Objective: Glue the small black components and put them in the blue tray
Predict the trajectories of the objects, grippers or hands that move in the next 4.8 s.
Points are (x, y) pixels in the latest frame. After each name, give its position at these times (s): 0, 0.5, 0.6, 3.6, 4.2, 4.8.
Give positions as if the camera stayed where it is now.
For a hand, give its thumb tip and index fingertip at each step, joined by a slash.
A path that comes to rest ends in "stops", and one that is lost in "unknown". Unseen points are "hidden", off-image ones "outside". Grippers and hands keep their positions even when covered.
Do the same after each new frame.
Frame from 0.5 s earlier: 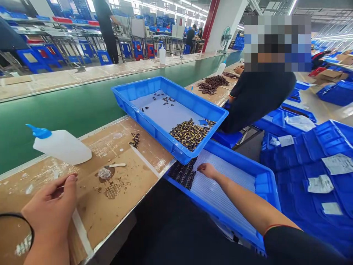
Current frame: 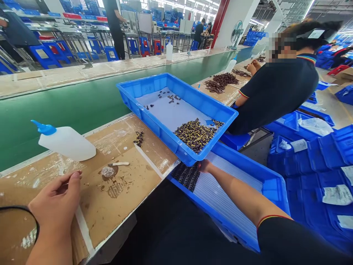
right hand: (196, 169)/(198, 166) (197, 173)/(201, 176) (194, 188)/(200, 190) (103, 172)/(101, 175) stops

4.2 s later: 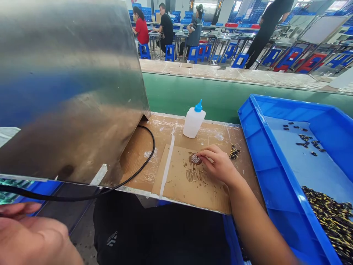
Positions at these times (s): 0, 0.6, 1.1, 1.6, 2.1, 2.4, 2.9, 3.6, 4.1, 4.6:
small black component with gold tip: (196, 155) (197, 154) (197, 153) (206, 148) (204, 144) (204, 145) (203, 144) (204, 144) (202, 146) (202, 147)
small black cap piece: hidden (177, 149) (185, 142) (189, 138) (194, 142) (194, 143) (193, 142) (194, 141) (193, 139) hidden
right hand: (201, 156)/(196, 157) (202, 156)/(197, 156) (202, 154)/(197, 155) (210, 146)/(208, 145) (205, 146)/(201, 143) (205, 147)/(203, 144) (205, 146)/(203, 143) (205, 146)/(202, 143) (204, 148)/(200, 146) (205, 149)/(201, 148)

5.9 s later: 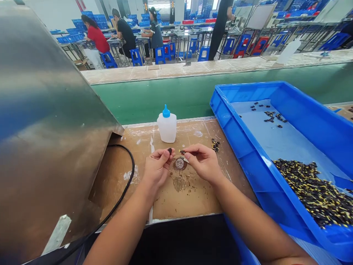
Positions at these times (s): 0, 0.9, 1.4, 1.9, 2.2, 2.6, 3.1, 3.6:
small black cap piece: (170, 151) (173, 153) (174, 154) (175, 154) stops
left hand: (170, 152)/(168, 154) (174, 156)/(170, 154) (174, 156)/(170, 154) (175, 157)/(171, 155) (176, 157)/(172, 155) (177, 155)/(173, 155) (176, 155)/(178, 152) (177, 157)/(177, 154)
right hand: (184, 153)/(183, 152) (182, 160)/(179, 157) (182, 159)/(179, 157) (182, 159)/(179, 157) (183, 159)/(180, 158) (182, 158)/(179, 158) (185, 155)/(181, 154) (183, 160)/(178, 159)

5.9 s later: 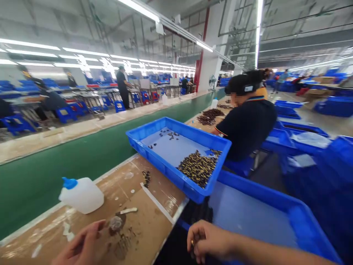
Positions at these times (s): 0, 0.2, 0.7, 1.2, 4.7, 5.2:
small black component with gold tip: (192, 242) (213, 216) hidden hidden hidden hidden
right hand: (194, 254)/(190, 250) (214, 219)/(212, 219) (212, 205)/(213, 201) (210, 205)/(212, 202) unknown

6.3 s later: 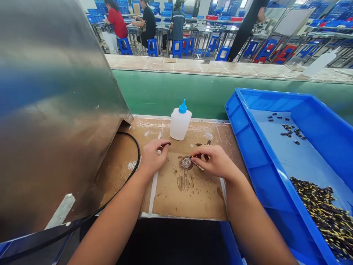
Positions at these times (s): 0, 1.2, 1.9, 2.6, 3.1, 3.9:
white glue bottle with blue nozzle: (180, 123) (217, 157) (222, 181) (220, 183) (209, 129) (190, 121)
small black cap piece: (169, 144) (161, 137) (162, 137) stops
left hand: (168, 146)/(172, 144) (160, 138)/(162, 136) (161, 139)/(163, 136) stops
right hand: (193, 158)/(191, 158) (208, 159)/(219, 138) (216, 191)/(217, 168) (214, 187)/(215, 164) (202, 137)/(214, 123) (215, 140)/(212, 132)

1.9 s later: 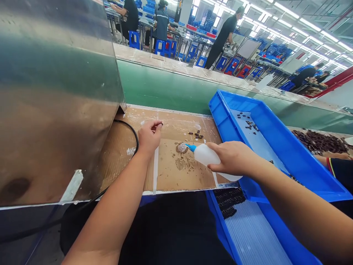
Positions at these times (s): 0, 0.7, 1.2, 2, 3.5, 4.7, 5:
white glue bottle with blue nozzle: (212, 158) (212, 159) (203, 116) (186, 111) stops
small black component with gold tip: hidden hidden hidden hidden (187, 145) (191, 140) (193, 137)
small black cap piece: (162, 124) (162, 124) (161, 124) (162, 125) (166, 126) (166, 126) (169, 129)
left hand: (161, 125)/(163, 123) (160, 125)/(163, 122) (160, 126)/(162, 122) (162, 127)/(162, 123) (165, 128)/(167, 124) (165, 127)/(167, 123) (170, 129)/(169, 124)
right hand: (209, 165)/(208, 149) (208, 162)/(207, 146) (198, 122)/(206, 112) (205, 128)/(201, 122) (190, 143)/(188, 145) (192, 141)/(192, 141) (192, 139)/(194, 138)

